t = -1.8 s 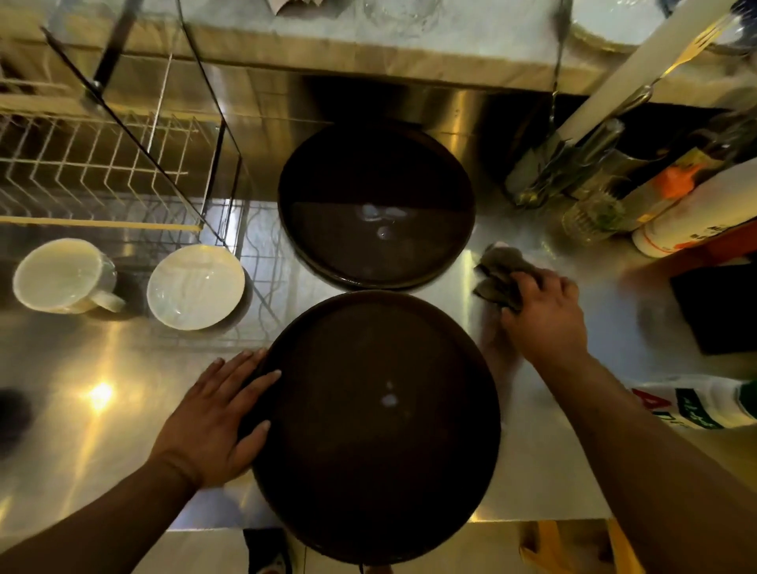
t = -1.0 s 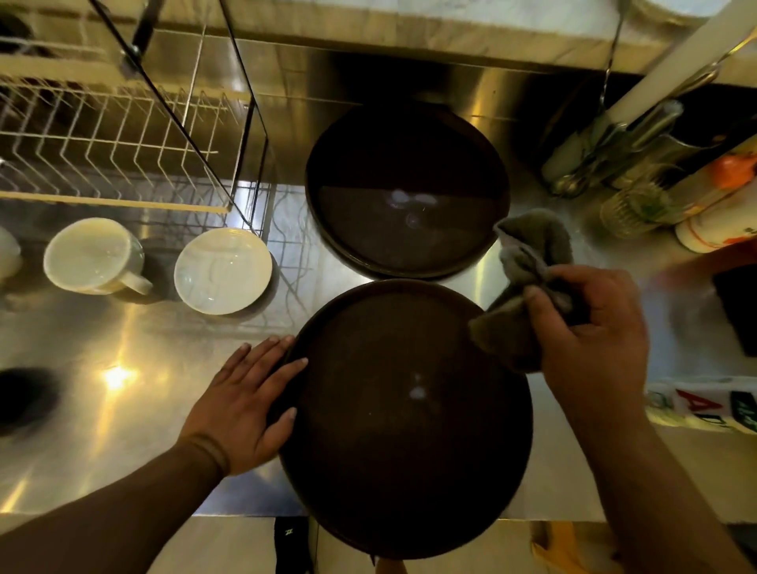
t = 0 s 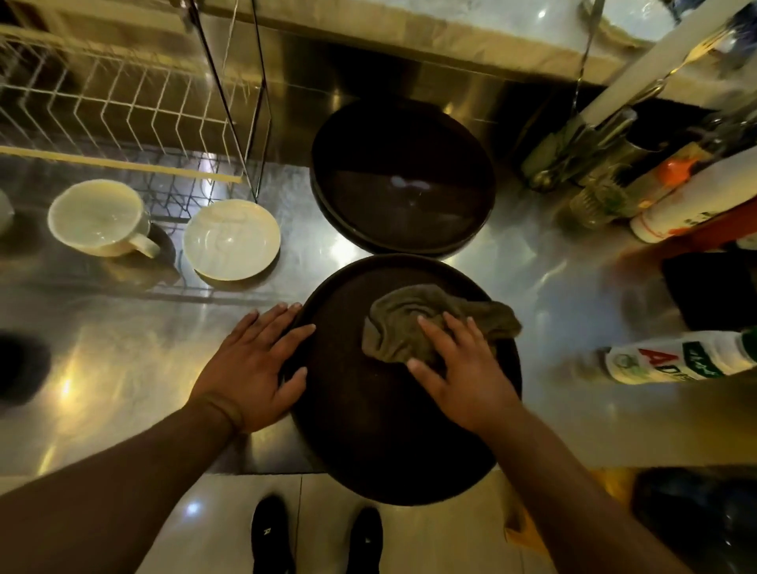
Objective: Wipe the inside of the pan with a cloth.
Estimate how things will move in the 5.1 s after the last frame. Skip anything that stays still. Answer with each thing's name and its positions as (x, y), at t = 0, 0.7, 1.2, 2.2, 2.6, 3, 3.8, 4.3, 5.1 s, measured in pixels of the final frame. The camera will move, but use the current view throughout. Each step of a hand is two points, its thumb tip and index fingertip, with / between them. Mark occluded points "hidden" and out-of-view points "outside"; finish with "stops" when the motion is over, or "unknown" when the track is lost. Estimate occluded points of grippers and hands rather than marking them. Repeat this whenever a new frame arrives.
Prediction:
gray-green cloth: (428, 322) (430, 298) (436, 432) (413, 409) (405, 316) (369, 367) (408, 250) (474, 329) (344, 406)
right hand: (414, 359)/(421, 318) (384, 313)/(390, 295) (395, 496)/(392, 473) (401, 475)/(391, 457) (407, 319)/(409, 296) (338, 407)/(337, 400) (396, 287)/(391, 270) (458, 365)/(460, 361) (330, 470)/(320, 421)

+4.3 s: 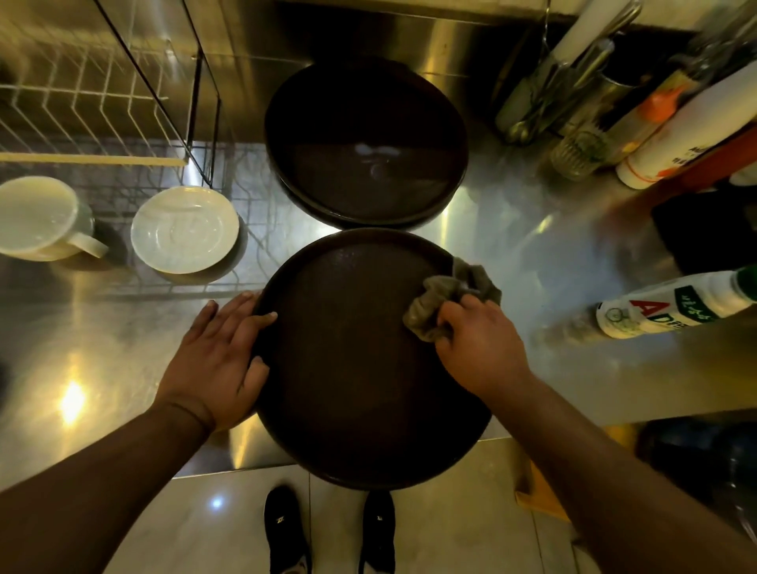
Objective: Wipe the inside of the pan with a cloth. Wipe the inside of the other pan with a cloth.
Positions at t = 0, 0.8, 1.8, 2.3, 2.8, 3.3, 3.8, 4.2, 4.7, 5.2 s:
gray-green cloth: (450, 297) (316, 388) (297, 362) (414, 407) (407, 304) (404, 295) (456, 149) (369, 68) (369, 179) (372, 55)
left hand: (261, 359)/(268, 315) (260, 360)/(269, 314) (263, 356)/(269, 313) (262, 358)/(269, 314) (265, 358)/(267, 312) (346, 210)/(316, 159) (336, 182)/(315, 147) stops
right hand: (439, 338)/(442, 333) (309, 460)/(294, 411) (299, 415)/(299, 403) (431, 425)/(441, 434) (406, 326)/(425, 282) (405, 325)/(411, 289) (452, 151)/(463, 112) (379, 90)/(378, 72) (388, 203)/(378, 199) (374, 70)/(373, 61)

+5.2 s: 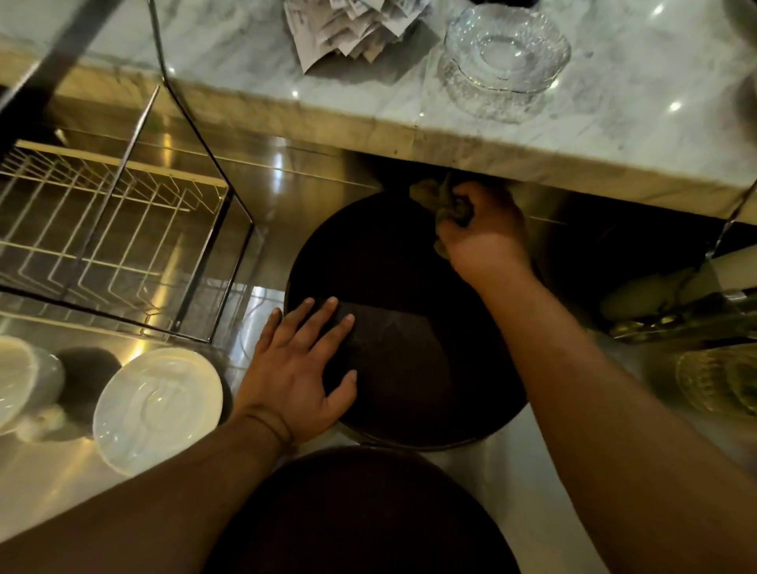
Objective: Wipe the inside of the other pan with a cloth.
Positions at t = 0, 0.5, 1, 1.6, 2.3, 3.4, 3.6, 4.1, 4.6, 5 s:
gray-green cloth: (442, 206) (399, 356) (389, 226) (485, 318) (467, 207) (442, 342) (445, 208) (336, 276) (430, 396) (514, 380)
left hand: (351, 373)/(345, 317) (346, 375)/(345, 319) (348, 375)/(346, 319) (350, 375)/(345, 320) (348, 372)/(346, 317) (320, 340)/(294, 289) (322, 344)/(296, 286) (313, 348)/(300, 289) (313, 346)/(301, 291) (315, 347)/(307, 293)
right hand: (442, 227)/(444, 211) (412, 413)/(411, 403) (400, 253)/(389, 223) (474, 367)/(475, 351) (463, 227)/(468, 205) (456, 304)/(448, 290) (434, 211)/(446, 189) (325, 335)/(324, 329) (449, 446)/(448, 453) (552, 426)/(554, 396)

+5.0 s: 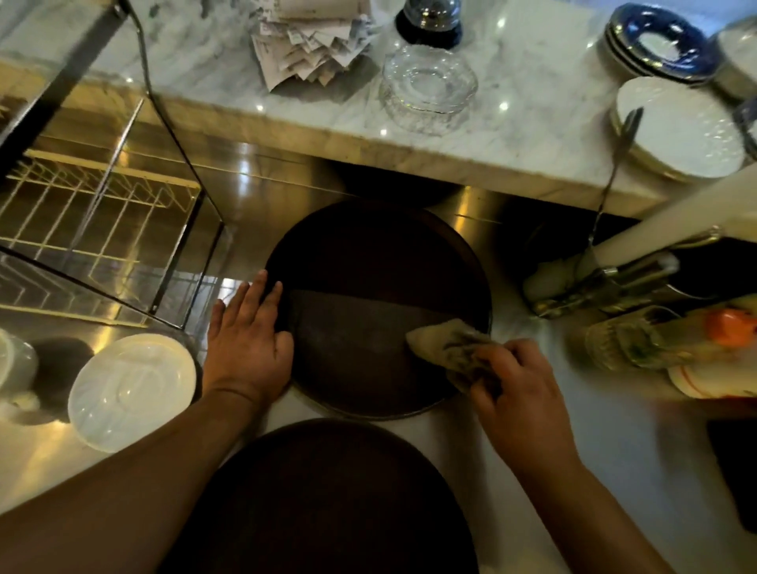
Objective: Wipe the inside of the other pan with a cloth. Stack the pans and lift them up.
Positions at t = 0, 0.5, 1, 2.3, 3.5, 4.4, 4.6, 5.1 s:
round dark brown pan: (324, 517) (324, 517) (324, 517) (324, 517) (324, 517) outside outside outside
round dark brown pan: (377, 308) (377, 308) (377, 308) (375, 307) outside outside outside outside
gray-green cloth: (455, 353) (545, 398) (552, 407) (544, 418) stops
left hand: (281, 329)/(273, 282) (283, 331)/(274, 284) (284, 330)/(275, 285) (276, 304)/(255, 304) outside/(140, 554) outside outside outside
right hand: (482, 382)/(482, 356) (507, 441)/(513, 410) (462, 406)/(509, 352) (478, 328)/(492, 329) outside outside outside outside

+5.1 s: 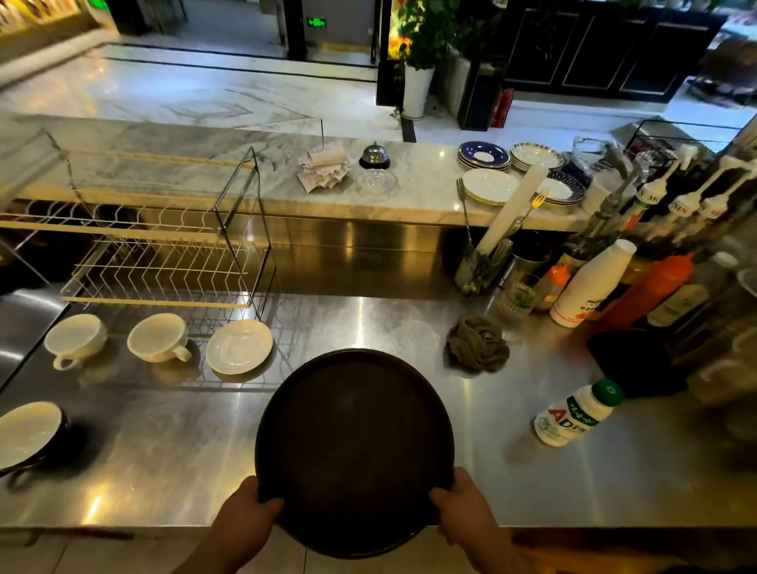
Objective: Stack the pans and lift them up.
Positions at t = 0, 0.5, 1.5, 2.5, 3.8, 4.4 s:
round dark brown pan: (355, 457) (363, 400) (338, 248) (165, 222) (136, 186) (134, 206)
round dark brown pan: (355, 451) (363, 393) (337, 239) (159, 212) (131, 177) (130, 198)
left hand: (276, 506)/(269, 495) (279, 439)/(272, 436) (210, 275)/(207, 275) outside outside/(5, 188) (8, 207)/(12, 209)
right hand: (436, 494)/(438, 484) (448, 438)/(453, 431) (449, 264)/(454, 261) (249, 238)/(253, 229) (174, 194)/(177, 190) (173, 213)/(176, 208)

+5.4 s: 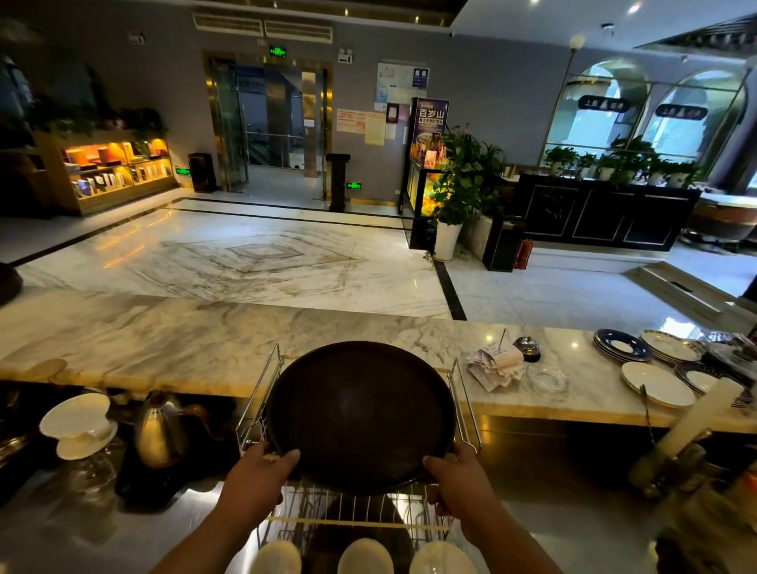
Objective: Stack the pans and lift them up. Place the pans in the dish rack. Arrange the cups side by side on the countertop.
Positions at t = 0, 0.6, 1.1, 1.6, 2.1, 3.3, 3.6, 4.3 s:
white cup: (277, 561) (277, 561) (277, 561) (277, 571) (275, 571) outside outside (539, 560)
white cup: (365, 560) (365, 560) (365, 560) outside (359, 569) outside outside outside
left hand: (294, 450)/(285, 447) (275, 535)/(255, 512) outside outside outside outside outside outside
right hand: (427, 464)/(441, 448) (419, 515)/(428, 504) outside outside outside outside outside outside

